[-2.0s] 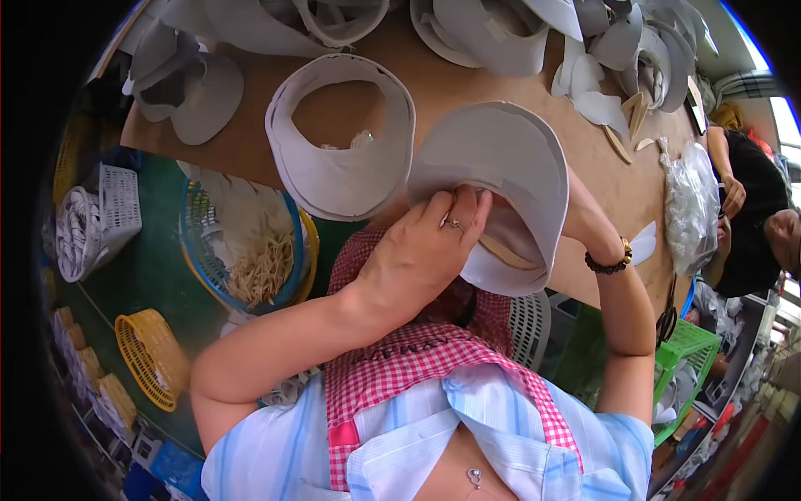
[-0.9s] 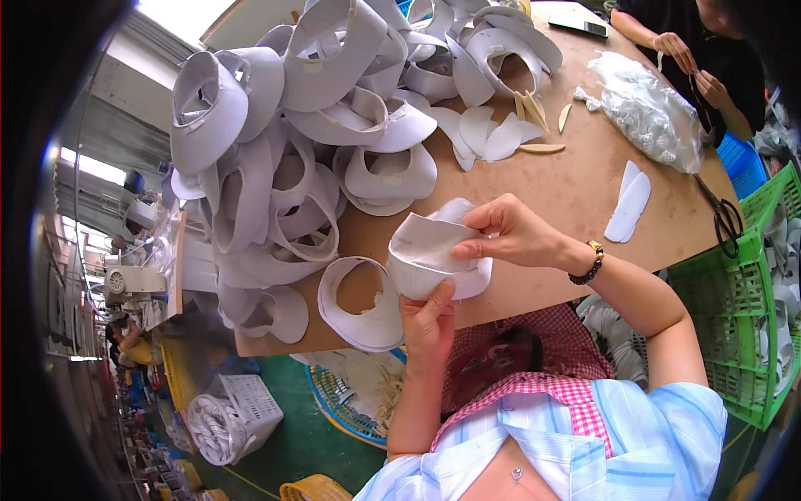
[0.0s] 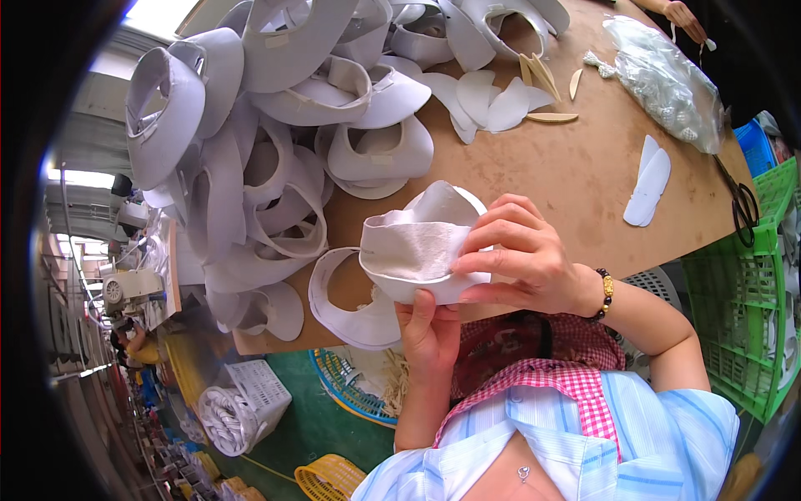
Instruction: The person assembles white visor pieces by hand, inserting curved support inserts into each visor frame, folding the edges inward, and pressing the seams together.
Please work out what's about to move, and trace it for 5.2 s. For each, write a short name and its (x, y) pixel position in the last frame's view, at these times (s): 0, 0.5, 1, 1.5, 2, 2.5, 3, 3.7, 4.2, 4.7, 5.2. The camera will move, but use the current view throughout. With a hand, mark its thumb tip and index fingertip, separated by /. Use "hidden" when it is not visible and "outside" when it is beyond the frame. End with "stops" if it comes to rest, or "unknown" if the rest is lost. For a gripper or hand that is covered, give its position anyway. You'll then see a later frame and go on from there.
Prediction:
white visor piece: (422, 247) (442, 260) (450, 320) (474, 354) (511, 239) (514, 262) (513, 261) (499, 239) (498, 237) (499, 247) (497, 250)
left hand: (416, 298)/(405, 257) (409, 303)/(422, 258) (436, 391)/(441, 392) (464, 424)/(466, 418) (531, 305)/(534, 282) (514, 325)/(521, 292) (511, 319)/(517, 289) (525, 311)/(521, 283) (524, 307)/(518, 284) (527, 313)/(521, 290) (520, 315)/(515, 297)
right hand: (466, 294)/(463, 268) (476, 275)/(473, 229) (538, 371)/(538, 371) (556, 382)/(574, 381) (588, 190)/(570, 181) (563, 312)/(559, 287) (551, 307)/(534, 279) (532, 267)/(523, 254) (535, 268)/(527, 258) (540, 275)/(542, 273) (531, 275)/(528, 269)

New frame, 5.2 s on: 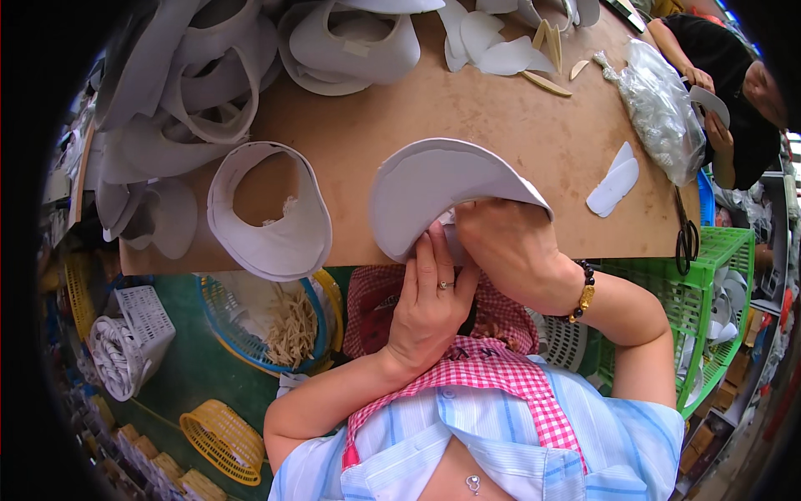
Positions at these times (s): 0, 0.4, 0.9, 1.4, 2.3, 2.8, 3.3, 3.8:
white visor piece: (448, 190) (438, 193) (441, 182) (451, 161) (430, 176) (419, 172) (420, 178) (402, 181)
left hand: (456, 270)/(456, 249) (440, 274)/(438, 238) (458, 261)/(457, 230) (425, 232)/(436, 188) (411, 240)/(398, 180) (408, 251)/(383, 191) (413, 265)/(389, 203) (383, 287)/(364, 209)
right hand: (480, 228)/(479, 220) (469, 223)/(474, 217) (480, 221)/(482, 221) (499, 170)/(488, 155) (463, 217)/(439, 163) (438, 256)/(453, 222) (435, 264)/(450, 232) (449, 273)/(456, 258)

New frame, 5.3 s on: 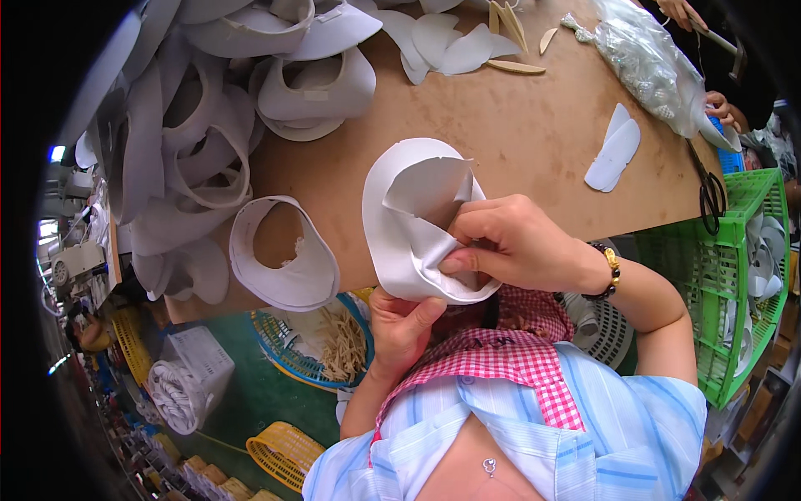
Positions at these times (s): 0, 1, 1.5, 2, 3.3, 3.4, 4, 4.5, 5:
white visor piece: (422, 222) (413, 238) (460, 208) (459, 191) (449, 174) (437, 174) (437, 192) stops
left hand: (441, 310)/(427, 269) (410, 310)/(409, 274) (418, 214)/(418, 202) (425, 209)/(429, 186) (482, 182)/(416, 131) (458, 176)/(394, 130) (443, 230)/(435, 215) (419, 242)/(422, 223) (440, 257)/(442, 221)
right hand: (455, 269)/(458, 248) (455, 310)/(467, 294) (469, 69)/(467, 60) (465, 186)/(452, 166) (468, 175)/(469, 173) (459, 176)/(467, 173) (477, 187)/(477, 200) (473, 183)/(490, 187) (478, 184)/(498, 176)

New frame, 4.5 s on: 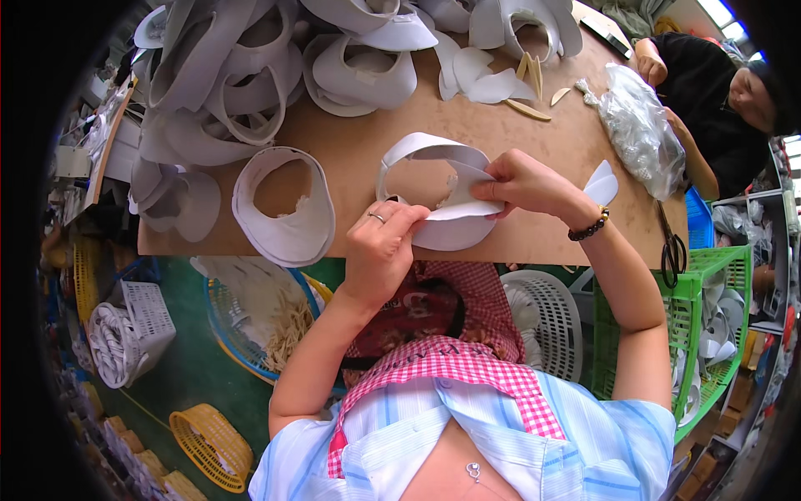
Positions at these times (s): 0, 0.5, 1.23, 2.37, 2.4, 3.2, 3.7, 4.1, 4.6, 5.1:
white visor piece: (441, 194) (440, 192) (440, 188) (422, 201) (423, 202) (402, 176) (402, 161) (406, 154) (406, 156) (408, 182)
left hand: (414, 226)/(423, 207) (426, 245)/(437, 213) (415, 246)/(430, 212) (372, 232)/(376, 200) (369, 233)/(371, 202) (353, 223)/(363, 196) (359, 216)/(364, 197) (351, 222)/(359, 204) (356, 226)/(358, 210) (354, 237)/(358, 223)
right hand: (471, 190)/(482, 200) (475, 192)/(491, 192) (461, 253)/(457, 217) (425, 267)/(417, 238) (424, 269)/(416, 240) (397, 234)/(394, 217) (390, 211)/(386, 192) (405, 197)/(399, 188) (395, 207)/(391, 198) (398, 229)/(389, 207)

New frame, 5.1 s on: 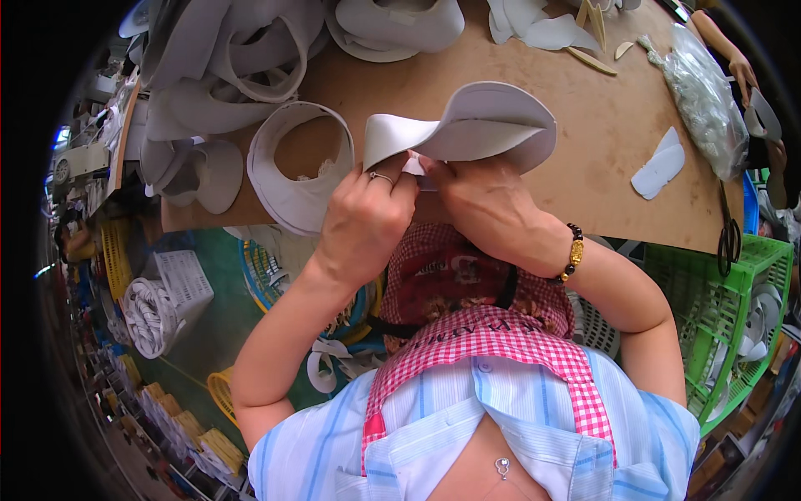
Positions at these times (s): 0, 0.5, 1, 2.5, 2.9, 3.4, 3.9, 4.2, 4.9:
white visor piece: (463, 134) (456, 118) (460, 151) (467, 177) (463, 183) (466, 146) (463, 131) (464, 128) (453, 129)
left hand: (400, 197)/(404, 181) (396, 184)/(404, 154) (377, 198)/(397, 172) (454, 232)/(466, 200) (449, 236)/(463, 202) (462, 225)/(471, 188) (464, 219)/(468, 180) (468, 215)/(470, 183) (464, 212)/(471, 172)
right hand: (451, 187)/(441, 162) (433, 188)/(418, 151) (471, 221)/(457, 197) (506, 199)/(496, 185) (488, 205)/(483, 182) (500, 167)/(495, 149) (498, 162)/(488, 144) (501, 163)/(492, 145) (489, 176)/(482, 156)

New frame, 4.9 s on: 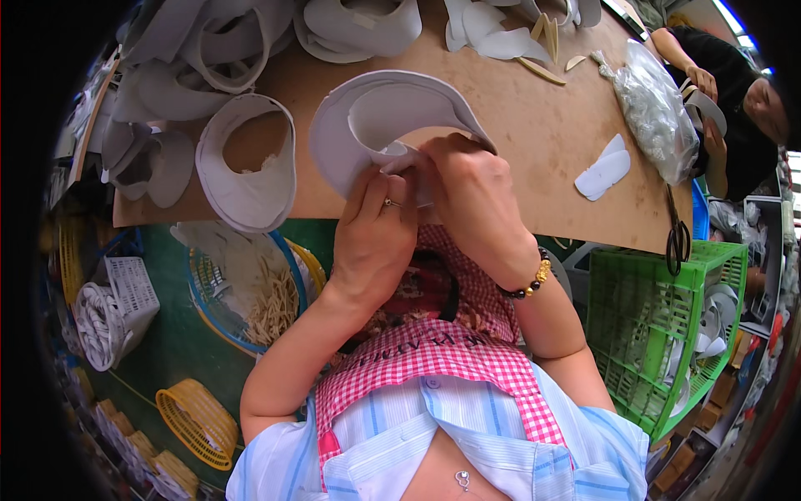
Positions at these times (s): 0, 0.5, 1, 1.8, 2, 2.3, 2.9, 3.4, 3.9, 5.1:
white visor piece: (398, 129) (396, 129) (389, 135) (401, 153) (393, 189) (395, 190) (378, 184) (414, 157) (416, 177) (431, 158)
left hand: (405, 213)/(413, 172) (401, 216)/(402, 180) (401, 221)/(398, 183) (393, 229)/(397, 192) (371, 247)/(390, 213) (427, 266)/(450, 244) (368, 222)/(371, 190) (414, 205)/(418, 180) (391, 242)/(404, 204) (391, 175)/(387, 143)
right hand: (431, 176)/(425, 157) (427, 169)/(432, 156) (427, 171)/(428, 154) (440, 206)/(429, 189) (433, 225)/(428, 212) (417, 238)/(410, 209) (420, 228)/(409, 198) (466, 211)/(459, 176) (453, 263)/(433, 185) (432, 241)/(393, 192)

